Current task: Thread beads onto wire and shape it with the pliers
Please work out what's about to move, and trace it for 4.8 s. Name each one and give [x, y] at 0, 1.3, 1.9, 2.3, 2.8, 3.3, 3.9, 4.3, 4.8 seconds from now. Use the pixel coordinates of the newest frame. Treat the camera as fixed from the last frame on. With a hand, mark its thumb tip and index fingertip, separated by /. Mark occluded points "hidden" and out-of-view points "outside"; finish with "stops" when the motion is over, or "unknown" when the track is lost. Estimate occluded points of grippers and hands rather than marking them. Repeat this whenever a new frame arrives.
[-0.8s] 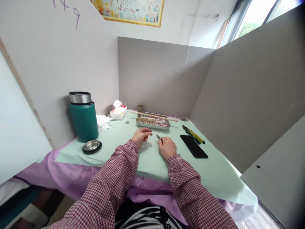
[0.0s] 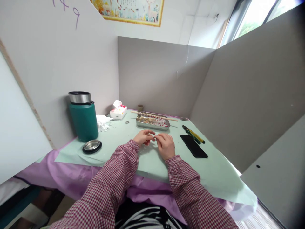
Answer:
left hand: [154, 139]/[155, 134] [158, 139]/[158, 137] [157, 137]/[158, 137] [157, 136]/[156, 140] [156, 135]/[157, 139] [158, 139]/[158, 143] [158, 136]/[157, 141] [156, 139]/[156, 143] [112, 142]/[107, 133]

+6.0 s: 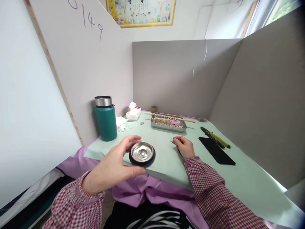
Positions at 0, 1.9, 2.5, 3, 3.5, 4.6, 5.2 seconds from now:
round black and steel flask lid: [142, 154] hidden [112, 144] stops

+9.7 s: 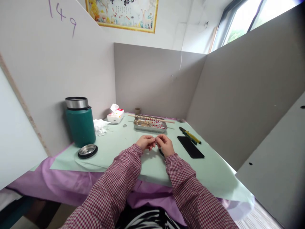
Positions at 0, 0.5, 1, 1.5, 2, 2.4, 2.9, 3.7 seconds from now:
thin beaded wire piece: [156, 139] [155, 138] [157, 142] [158, 140] [157, 139] [156, 139] [156, 139] [151, 128]
left hand: [157, 139]/[155, 142] [156, 137]/[155, 142] [160, 147]/[157, 151] [159, 142]/[157, 146] [157, 139]/[156, 142] [158, 140]/[156, 143] [157, 139]/[156, 143] [152, 126]/[151, 128]
right hand: [157, 138]/[157, 139] [158, 139]/[155, 136] [159, 138]/[158, 140] [160, 137]/[159, 137] [158, 137]/[157, 138] [158, 137]/[157, 139] [157, 138]/[157, 139] [160, 131]/[160, 132]

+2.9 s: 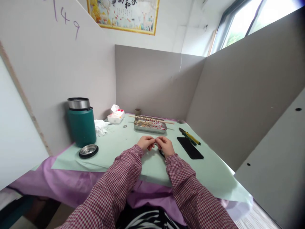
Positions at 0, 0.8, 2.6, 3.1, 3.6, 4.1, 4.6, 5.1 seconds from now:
thin beaded wire piece: [155, 140] [151, 128] hidden [151, 134] stops
left hand: [157, 139]/[156, 143] [152, 127]/[151, 129] unknown
right hand: [157, 138]/[157, 140] [159, 132]/[160, 133] [147, 128]/[146, 129] [149, 120]/[150, 123] [152, 119]/[149, 121] [152, 120]/[149, 122] [152, 122]/[149, 123] [153, 121]/[152, 122]

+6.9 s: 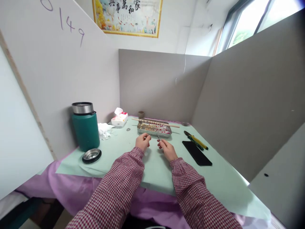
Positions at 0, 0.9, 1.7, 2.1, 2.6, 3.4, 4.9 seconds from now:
small black-handled pliers: [160, 141] [161, 141] [162, 142] [162, 141] [165, 139] [166, 140] [163, 141]
right hand: [161, 141]/[157, 141] [162, 142]/[158, 143] [162, 142]/[159, 144] stops

